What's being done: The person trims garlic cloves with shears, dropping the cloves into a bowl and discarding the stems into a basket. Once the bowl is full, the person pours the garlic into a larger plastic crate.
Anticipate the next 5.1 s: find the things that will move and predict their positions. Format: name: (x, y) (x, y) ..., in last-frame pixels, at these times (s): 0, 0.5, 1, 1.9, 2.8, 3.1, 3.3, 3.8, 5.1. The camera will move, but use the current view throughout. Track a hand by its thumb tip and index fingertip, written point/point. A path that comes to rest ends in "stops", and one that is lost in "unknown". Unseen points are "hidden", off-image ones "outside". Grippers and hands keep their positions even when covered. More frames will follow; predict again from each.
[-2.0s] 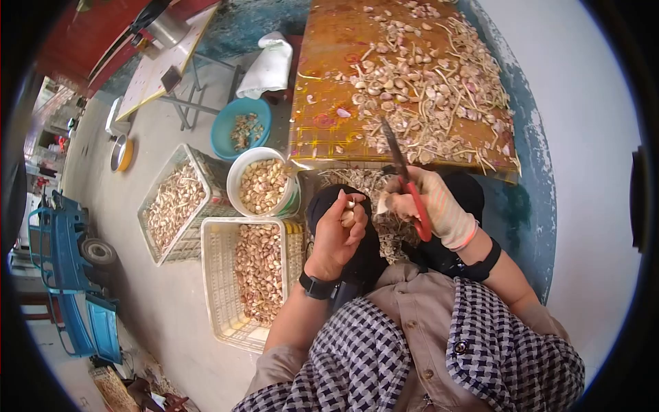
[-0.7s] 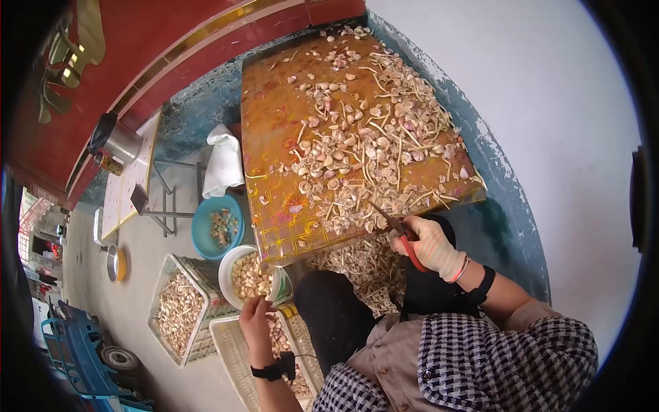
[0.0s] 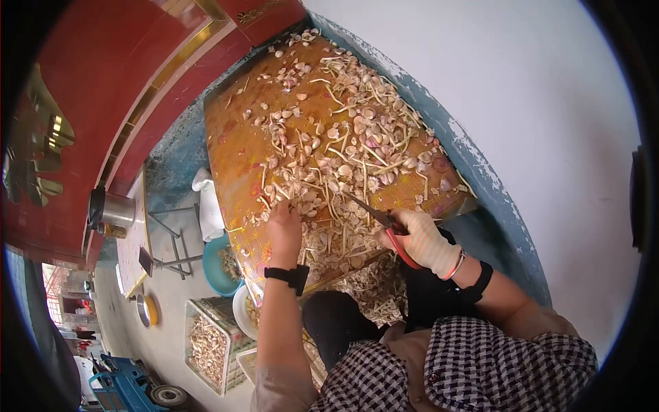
red-handled shears: (386, 220) (334, 229) (361, 148) (345, 198) (329, 208) (338, 207) (348, 192) (373, 183) (371, 324)
handful of garlic cloves: hidden hidden (295, 245) hidden (313, 237) (313, 236) (299, 242) hidden (314, 348)
left hand: (295, 209)/(290, 204) (335, 249)/(317, 226) (287, 232)/(298, 222) (324, 221)/(328, 230) (314, 236)/(311, 245) (309, 233)/(314, 229) (290, 223)/(301, 221) (297, 161)/(286, 167) (333, 349)/(321, 341)
right hand: (382, 236)/(391, 227) (333, 243)/(342, 232) (360, 160)/(369, 157) (335, 218)/(336, 221) (328, 230)/(328, 229) (322, 224)/(324, 225) (329, 214)/(331, 212) (369, 201)/(380, 196) (381, 335)/(388, 317)

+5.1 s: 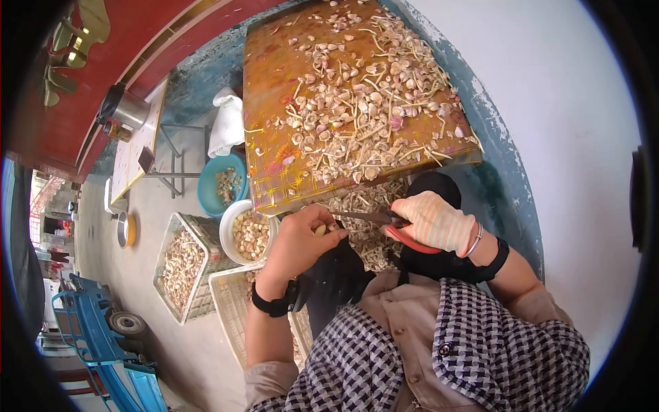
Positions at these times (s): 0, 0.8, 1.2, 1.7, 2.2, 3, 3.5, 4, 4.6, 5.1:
red-handled shears: (383, 217) (369, 256) (369, 267) (383, 231) (387, 109) (383, 182) (383, 223) (390, 155) (341, 134) (391, 108)
handful of garlic cloves: (322, 229) (313, 275) (303, 284) hidden hidden hidden hidden hidden hidden hidden
handful of garlic cloves: hidden hidden hidden hidden hidden (340, 194) (336, 210) (325, 218) hidden hidden
left hand: (343, 231)/(331, 224) (331, 278)/(318, 272) (322, 281)/(314, 280) (229, 257)/(223, 249) (285, 202)/(289, 203) (331, 197)/(337, 180) (328, 212)/(334, 198) (313, 210)/(321, 204) (312, 190)/(322, 193) (355, 145)/(347, 144)
right hand: (391, 231)/(400, 215) (380, 264)/(387, 239) (366, 287)/(378, 271) (378, 245)/(385, 242) (394, 120)/(403, 120) (372, 204)/(388, 184) (377, 239)/(398, 231) (390, 164)/(391, 156) (352, 140)/(355, 133) (393, 127)/(396, 122)

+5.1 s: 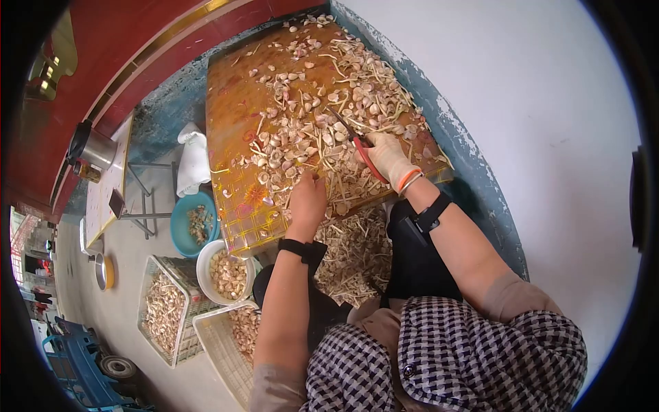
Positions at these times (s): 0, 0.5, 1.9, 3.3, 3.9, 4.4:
red-handled shears: (356, 138) (409, 143) (333, 194) (367, 144) (371, 190) (326, 138)
handful of garlic cloves: hidden hidden hidden hidden (339, 222) (306, 218)
left hand: (322, 180)/(314, 180) (329, 176)/(316, 176) (313, 207)/(312, 193) (345, 306)/(373, 294) (324, 216)/(338, 217) (297, 200)/(308, 200)
right hand: (359, 158)/(362, 151) (399, 156)/(397, 160) (342, 199)/(341, 182) (365, 159)/(372, 153) (358, 217)/(358, 216) (332, 136)/(338, 136)

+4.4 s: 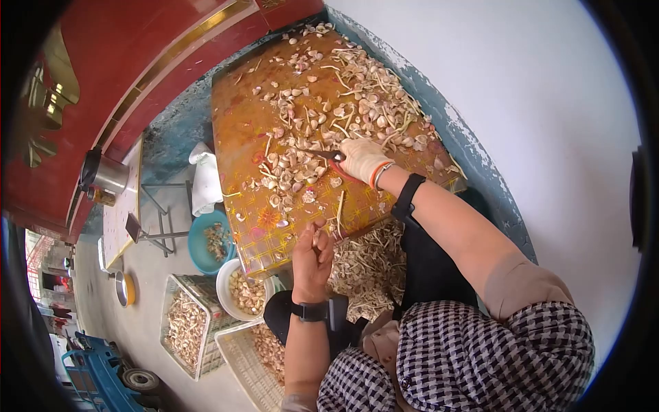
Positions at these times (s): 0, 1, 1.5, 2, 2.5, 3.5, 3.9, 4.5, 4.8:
red-handled shears: (334, 157) (323, 218) (334, 188) (299, 168) (300, 225) (355, 286) (334, 171) (310, 161) (301, 180)
handful of garlic cloves: (317, 243) (323, 235) (305, 235) (291, 233) (291, 261) (292, 328) hidden hidden hidden
left hand: (308, 226)/(319, 225) (308, 221)/(322, 228) (289, 219)/(307, 220) (283, 215)/(288, 219) (298, 222)/(303, 212) (297, 325)/(292, 313) (267, 368)/(264, 371) (233, 318)/(239, 316) (290, 217)/(301, 221)
right hand: (340, 155)/(346, 154) (323, 231)/(327, 224) (331, 196)/(335, 199) (309, 173)/(309, 160) (305, 232)/(304, 215) (352, 305)/(370, 302) (335, 193)/(349, 183) (311, 171)/(318, 162) (300, 193)/(304, 184)

